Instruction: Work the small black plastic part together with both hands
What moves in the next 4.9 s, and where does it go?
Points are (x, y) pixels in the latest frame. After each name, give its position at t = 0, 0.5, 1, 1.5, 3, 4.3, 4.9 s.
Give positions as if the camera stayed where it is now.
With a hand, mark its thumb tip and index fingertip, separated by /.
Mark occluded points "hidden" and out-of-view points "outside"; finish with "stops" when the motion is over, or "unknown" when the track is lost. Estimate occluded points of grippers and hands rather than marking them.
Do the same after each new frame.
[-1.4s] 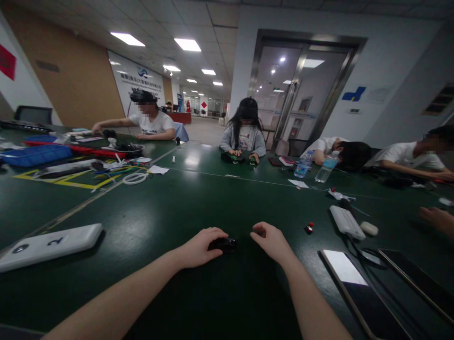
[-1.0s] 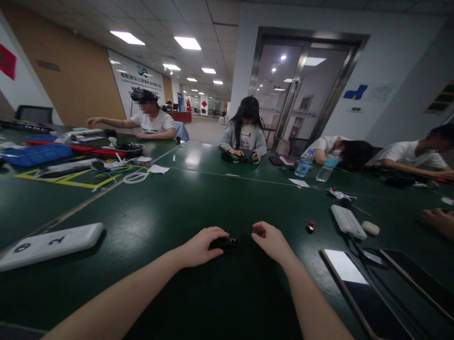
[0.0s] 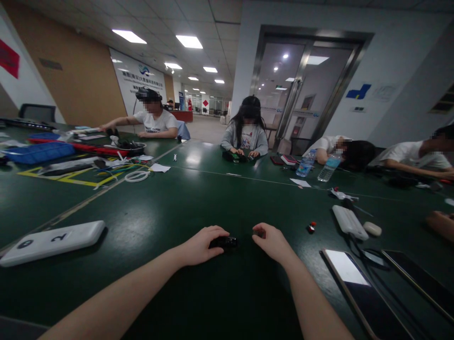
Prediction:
small black plastic part: (225, 242) (225, 242) (223, 242) (223, 244) (139, 203) stops
left hand: (222, 252)/(230, 236) (221, 252)/(230, 235) (222, 252)/(228, 238) (221, 252)/(230, 246) (139, 205)/(137, 199) stops
right hand: (253, 236)/(252, 230) (246, 235)/(245, 228) (230, 250)/(226, 245) (229, 252)/(226, 247) (243, 240)/(239, 234) stops

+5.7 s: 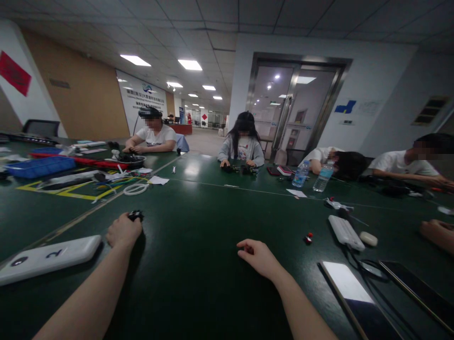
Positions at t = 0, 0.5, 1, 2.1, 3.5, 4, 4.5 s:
small black plastic part: (135, 216) (135, 216) (136, 217) (138, 217) (223, 253) stops
left hand: (138, 218)/(127, 215) (139, 217)/(127, 215) (140, 218)/(129, 217) (144, 218)/(132, 217) (220, 264)/(229, 246) stops
right hand: (240, 253)/(237, 247) (240, 253)/(237, 247) (240, 253)/(236, 247) (240, 253)/(237, 247) (251, 241)/(251, 236) (249, 242)/(250, 239) (248, 245)/(249, 241)

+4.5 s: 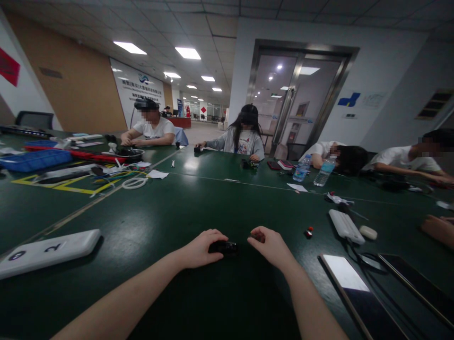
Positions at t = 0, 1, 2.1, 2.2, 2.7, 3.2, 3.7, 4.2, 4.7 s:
small black plastic part: (223, 246) (224, 247) (223, 247) (223, 247) (223, 247) (222, 248) (224, 249) (168, 212) (140, 207)
left hand: (221, 257)/(230, 241) (221, 257)/(230, 241) (221, 257)/(230, 241) (221, 257)/(230, 241) (221, 258)/(231, 242) (221, 258)/(229, 241) (220, 258)/(231, 252) (171, 213)/(174, 208) (141, 209)/(138, 205)
right hand: (250, 239)/(250, 235) (250, 240)/(250, 237) (251, 242)/(252, 238) (252, 242)/(253, 239) (245, 239)/(244, 235) (229, 257)/(227, 252) (228, 258)/(228, 253) (249, 237)/(245, 232) (251, 238)/(247, 234)

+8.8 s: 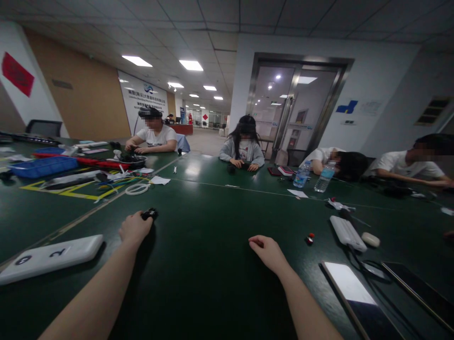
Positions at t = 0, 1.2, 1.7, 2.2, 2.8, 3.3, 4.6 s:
smartphone with a cartoon lock screen: (360, 303) (358, 297) hidden hidden (361, 310) (362, 268) (357, 258)
right hand: (251, 244)/(248, 241) (354, 296)/(370, 307) unknown

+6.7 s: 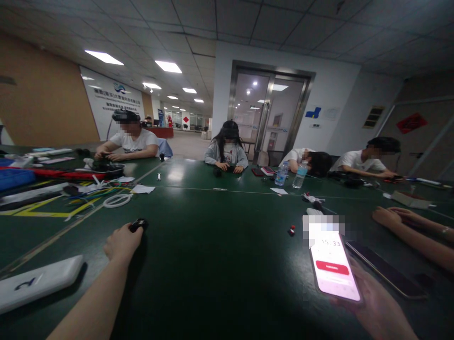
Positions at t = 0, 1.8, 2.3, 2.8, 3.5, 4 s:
small black plastic part: (138, 226) (138, 225) (138, 226) (139, 225) (142, 225) (188, 235)
smartphone with a cartoon lock screen: (332, 262) (332, 289) (324, 283) stops
left hand: (141, 226)/(130, 225) (141, 226)/(131, 225) (141, 227)/(131, 225) (143, 226)/(134, 224) (141, 226)/(132, 224) (187, 241)/(187, 232)
right hand: (342, 264)/(334, 252) (347, 284)/(340, 279) (300, 245)/(293, 241) (262, 232)/(259, 229) (259, 232)/(256, 230) (251, 234)/(248, 229)

